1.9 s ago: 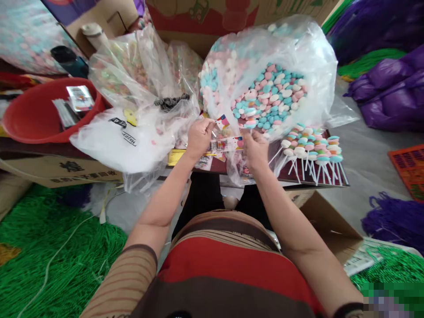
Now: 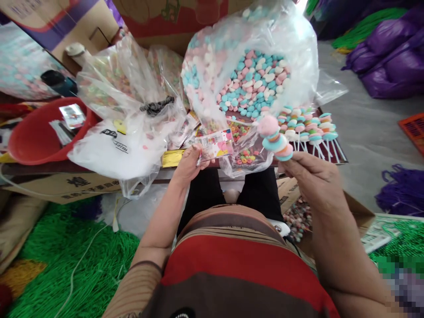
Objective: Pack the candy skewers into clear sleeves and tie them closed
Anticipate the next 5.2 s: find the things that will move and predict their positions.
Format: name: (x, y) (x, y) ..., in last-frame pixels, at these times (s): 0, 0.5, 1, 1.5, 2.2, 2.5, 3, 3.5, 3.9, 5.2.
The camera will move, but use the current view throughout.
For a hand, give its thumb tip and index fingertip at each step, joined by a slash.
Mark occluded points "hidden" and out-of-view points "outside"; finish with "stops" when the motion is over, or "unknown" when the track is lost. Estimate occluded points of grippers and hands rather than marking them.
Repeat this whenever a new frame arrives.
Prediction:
candy skewer with pink tip: (276, 140) (259, 161) (256, 161) (244, 167) (238, 150) (249, 149) (270, 148) (251, 148) (243, 147) (288, 179)
clear printed sleeve: (213, 147) (219, 158) (220, 160) (226, 165) (227, 138) (246, 139) (269, 145) (248, 143) (242, 144) (287, 180)
left hand: (197, 142)/(199, 156) (207, 148)/(207, 161) (212, 150)/(209, 163) (210, 145)/(228, 150) (246, 150)/(239, 154) (269, 160)/(256, 161) (302, 158)/(292, 164) (268, 161)/(258, 170) (267, 166)/(248, 179) (279, 206)/(269, 212)
right hand: (282, 160)/(277, 163) (284, 168)/(280, 163) (290, 162)/(285, 160) (278, 171)/(275, 176) (258, 174)/(251, 170) (275, 176)/(261, 178) (281, 172)/(264, 175) (268, 171)/(261, 171) (254, 172)/(246, 160) (286, 193)/(266, 167)

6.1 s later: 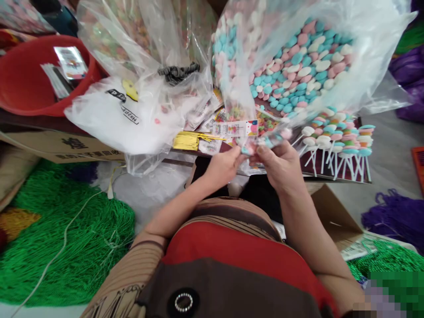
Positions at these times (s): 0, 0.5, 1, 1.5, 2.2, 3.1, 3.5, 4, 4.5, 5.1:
candy skewer with pink tip: (265, 141) (185, 104) (192, 107) (229, 118) (260, 142) (243, 124) (241, 122) (259, 143) (251, 149) (286, 210)
clear printed sleeve: (265, 141) (185, 104) (192, 107) (229, 118) (260, 142) (243, 124) (241, 120) (259, 143) (251, 149) (286, 210)
gold twist tie: hidden hidden (222, 124) (224, 136) (237, 161) (234, 140) (240, 143) (266, 133) hidden hidden
left hand: (248, 155)/(239, 161) (189, 116)/(195, 133) (197, 120)/(201, 134) (224, 134)/(220, 146) (235, 155)/(225, 171) (235, 129)/(229, 149) (242, 135)/(242, 142) (232, 129)/(247, 165) (244, 138)/(243, 170) (269, 195)/(288, 199)
right hand: (258, 144)/(256, 143) (220, 136)/(218, 138) (225, 128)/(226, 135) (225, 139)/(224, 144) (237, 162)/(234, 155) (236, 141)/(236, 145) (242, 146)/(243, 151) (265, 139)/(263, 146) (256, 150)/(254, 156) (281, 180)/(279, 183)

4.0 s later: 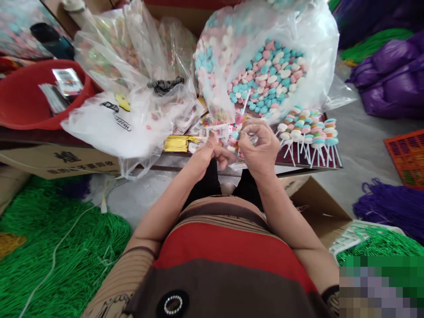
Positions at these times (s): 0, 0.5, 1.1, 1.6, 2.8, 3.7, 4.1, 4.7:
candy skewer with pink tip: (236, 137) (230, 144) (268, 196) (296, 211) hidden hidden hidden hidden
clear printed sleeve: (236, 137) (230, 144) (268, 196) (295, 211) hidden hidden hidden hidden
candy skewer with blue tip and white base: (289, 120) (289, 120) (289, 120) (289, 120) (289, 120) (291, 117) (308, 100) (270, 146)
clear printed sleeve: (216, 132) (216, 132) (216, 132) (221, 126) (237, 134) (227, 128) (229, 130) (232, 134)
left hand: (211, 127)/(228, 157) (224, 134)/(227, 163) (252, 184)/(269, 186) (224, 128)/(224, 124) (243, 131)/(227, 146) (236, 133)/(227, 146) (222, 131)/(224, 141) (221, 134)/(223, 143)
right hand: (241, 134)/(239, 139) (234, 143)/(233, 149) (260, 169)/(261, 173) (307, 198)/(318, 205) (256, 130)/(253, 148) (268, 134)/(272, 138) (287, 135)/(282, 140) (294, 160)/(287, 159)

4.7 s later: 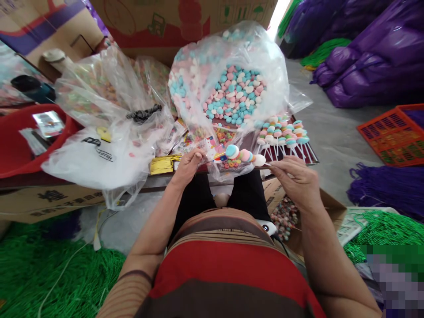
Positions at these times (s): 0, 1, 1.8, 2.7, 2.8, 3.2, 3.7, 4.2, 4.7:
candy skewer with blue tip and white base: (245, 156) (249, 166) (247, 164) (239, 171) (238, 171) (242, 160) (237, 158) (230, 155) (222, 154)
clear printed sleeve: (209, 151) (212, 163) (219, 162) (221, 168) (220, 168) (226, 147) (221, 144) (218, 144) (214, 148)
left hand: (199, 153)/(205, 159) (207, 158)/(209, 164) (213, 162)/(211, 169) (215, 156)/(221, 159) (206, 147)/(224, 160) (234, 155)/(231, 150) (239, 153)/(234, 150) (238, 156)/(235, 156) (238, 162)/(234, 161)
right hand: (269, 166)/(264, 165) (275, 169)/(274, 177) (274, 169)/(274, 174) (263, 175)/(260, 182) (261, 175)/(258, 182) (252, 176)/(252, 174) (253, 174)/(252, 174) (250, 175)/(247, 178) (251, 172)/(247, 174)

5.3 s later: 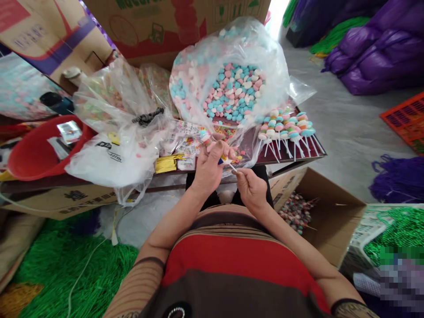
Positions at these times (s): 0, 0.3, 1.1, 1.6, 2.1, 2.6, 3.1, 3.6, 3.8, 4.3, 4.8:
candy skewer with blue tip and white base: (214, 147) (208, 151) (210, 153) (205, 152) (204, 153) (202, 151) (199, 141) (212, 134) (213, 132) (212, 136) (206, 138)
clear printed sleeve: (204, 140) (199, 141) (206, 137) (197, 147) (194, 147) (197, 149) (199, 142) (212, 136) (215, 136) (214, 140) (210, 143)
left hand: (225, 139)/(224, 150) (206, 147)/(219, 129) (222, 142)/(225, 142) (187, 123)/(195, 128) (192, 125)/(199, 130) (206, 132)/(206, 146) (216, 132)/(217, 136) (218, 142)/(225, 145) (228, 158)/(230, 161) (233, 157)/(224, 169) (219, 142)/(228, 147)
right hand: (237, 171)/(232, 174) (231, 177)/(230, 190) (224, 176)/(221, 185) (238, 171)/(237, 173) (233, 173)/(231, 172) (233, 172)/(229, 181) (227, 173)/(227, 175) (231, 168)/(228, 176) (234, 166)/(229, 172) (234, 167)/(231, 169) (233, 170)/(229, 172)

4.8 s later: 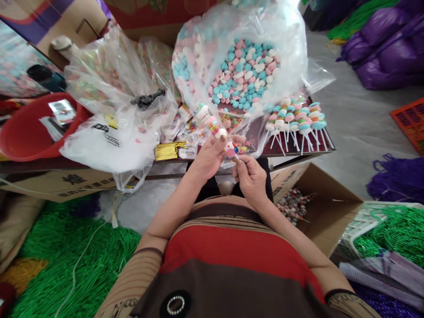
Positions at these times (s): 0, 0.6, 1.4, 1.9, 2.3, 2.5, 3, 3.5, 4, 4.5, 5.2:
candy skewer with blue tip and white base: (211, 124) (218, 124) (248, 139) (251, 143) (246, 144) (245, 144) (218, 126) (208, 139) (215, 137) (228, 135) (248, 143)
clear printed sleeve: (215, 130) (218, 127) (247, 141) (249, 146) (245, 146) (243, 145) (219, 129) (210, 142) (215, 137) (228, 136) (248, 143)
left hand: (225, 128)/(234, 135) (234, 140)/(232, 151) (241, 163)/(240, 170) (247, 161)/(244, 171) (244, 156)/(241, 165) (243, 153)/(240, 164) (229, 139)/(234, 143) (215, 126)/(219, 126) (225, 133)/(227, 131) (235, 160)/(241, 161) (253, 164)/(244, 175)
right hand: (238, 160)/(233, 162) (240, 156)/(237, 153) (238, 151)/(252, 128) (252, 133)/(259, 113) (246, 140)/(248, 124) (245, 139)/(246, 124) (231, 150)/(228, 151) (223, 161)/(226, 169) (224, 152)/(222, 151) (227, 159)/(231, 170) (245, 134)/(227, 140)

